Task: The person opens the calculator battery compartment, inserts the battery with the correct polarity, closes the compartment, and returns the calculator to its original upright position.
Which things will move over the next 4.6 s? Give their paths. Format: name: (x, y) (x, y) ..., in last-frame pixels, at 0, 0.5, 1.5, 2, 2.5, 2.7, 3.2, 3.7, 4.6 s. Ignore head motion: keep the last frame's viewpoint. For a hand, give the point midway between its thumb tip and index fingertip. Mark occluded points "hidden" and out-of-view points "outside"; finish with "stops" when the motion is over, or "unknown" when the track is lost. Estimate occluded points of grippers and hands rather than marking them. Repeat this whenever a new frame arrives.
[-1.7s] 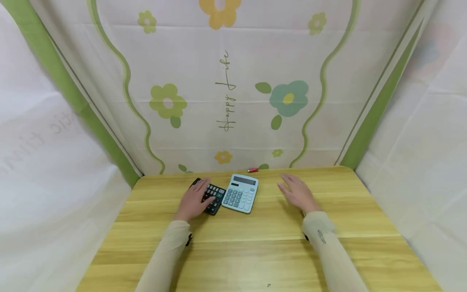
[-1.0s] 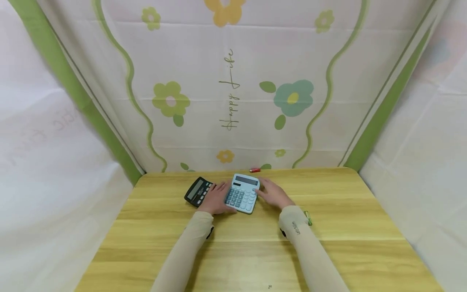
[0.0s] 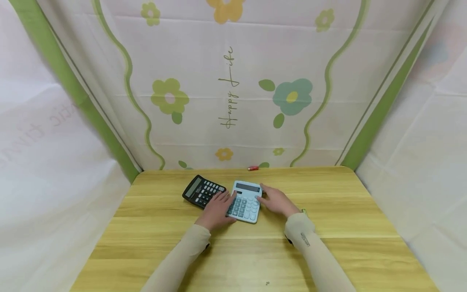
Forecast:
light blue calculator: (245, 202) (247, 210) (249, 218) stops
left hand: (236, 208) (238, 219) (240, 231) (240, 228) (238, 226) stops
right hand: (259, 192) (259, 198) (260, 206) (261, 206) (262, 207) stops

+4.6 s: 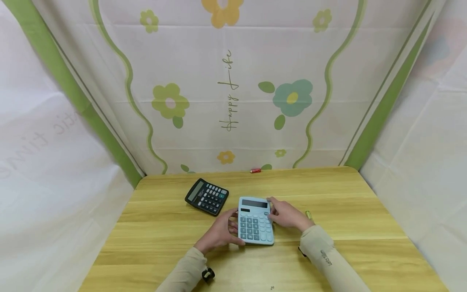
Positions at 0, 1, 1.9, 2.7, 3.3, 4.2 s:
left hand: (242, 227) (247, 224) (251, 221) (255, 219) (258, 215) (260, 215)

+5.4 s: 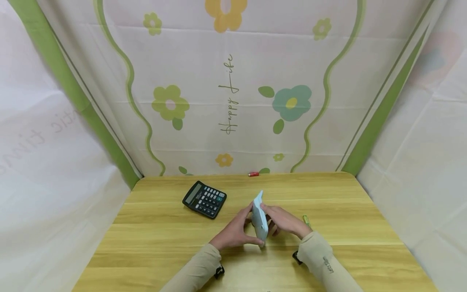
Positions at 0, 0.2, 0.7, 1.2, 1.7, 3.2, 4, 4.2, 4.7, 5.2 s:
left hand: (259, 222) (260, 222) (260, 223) (259, 226) (259, 227) (257, 229) stops
right hand: (260, 212) (260, 212) (261, 212) (264, 214) (265, 213) (272, 216) (274, 221) (273, 223) (275, 226) (276, 227)

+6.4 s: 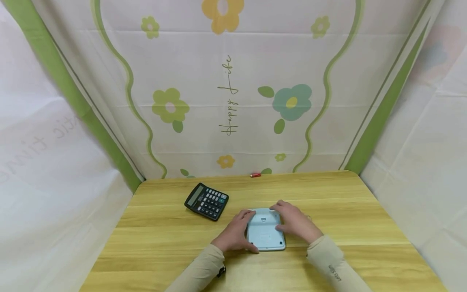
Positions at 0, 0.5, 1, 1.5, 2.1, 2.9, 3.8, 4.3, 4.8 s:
light blue battery cover: (264, 217) (263, 217) (263, 216) (262, 216) (263, 215) (262, 212) (262, 211) (267, 208) (272, 208)
right hand: (274, 221) (266, 222) (263, 222) (263, 221) (263, 219) (261, 217) (263, 212) (268, 210) (273, 211)

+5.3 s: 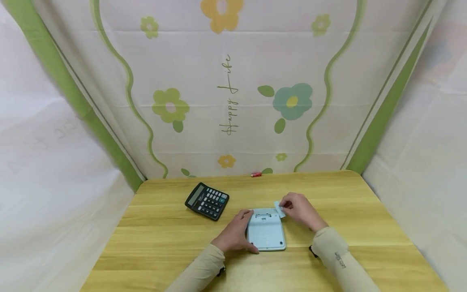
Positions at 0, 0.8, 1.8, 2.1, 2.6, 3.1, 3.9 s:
right hand: (283, 211) (285, 216) (286, 219) (287, 219) (290, 216) (305, 212) (310, 217)

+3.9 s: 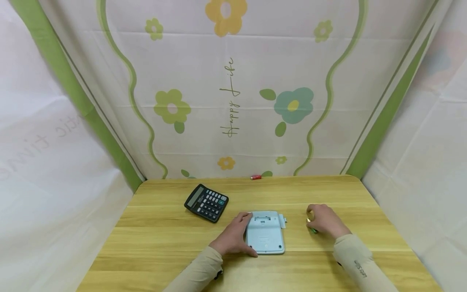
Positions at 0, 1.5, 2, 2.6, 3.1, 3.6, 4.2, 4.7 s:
green and gold battery: (311, 225) (291, 207) (289, 202) (290, 203) (286, 201) (284, 202) (278, 204) (270, 208)
right hand: (309, 221) (292, 210) (288, 199) (289, 199) (286, 196) (281, 207) (275, 205) (267, 207)

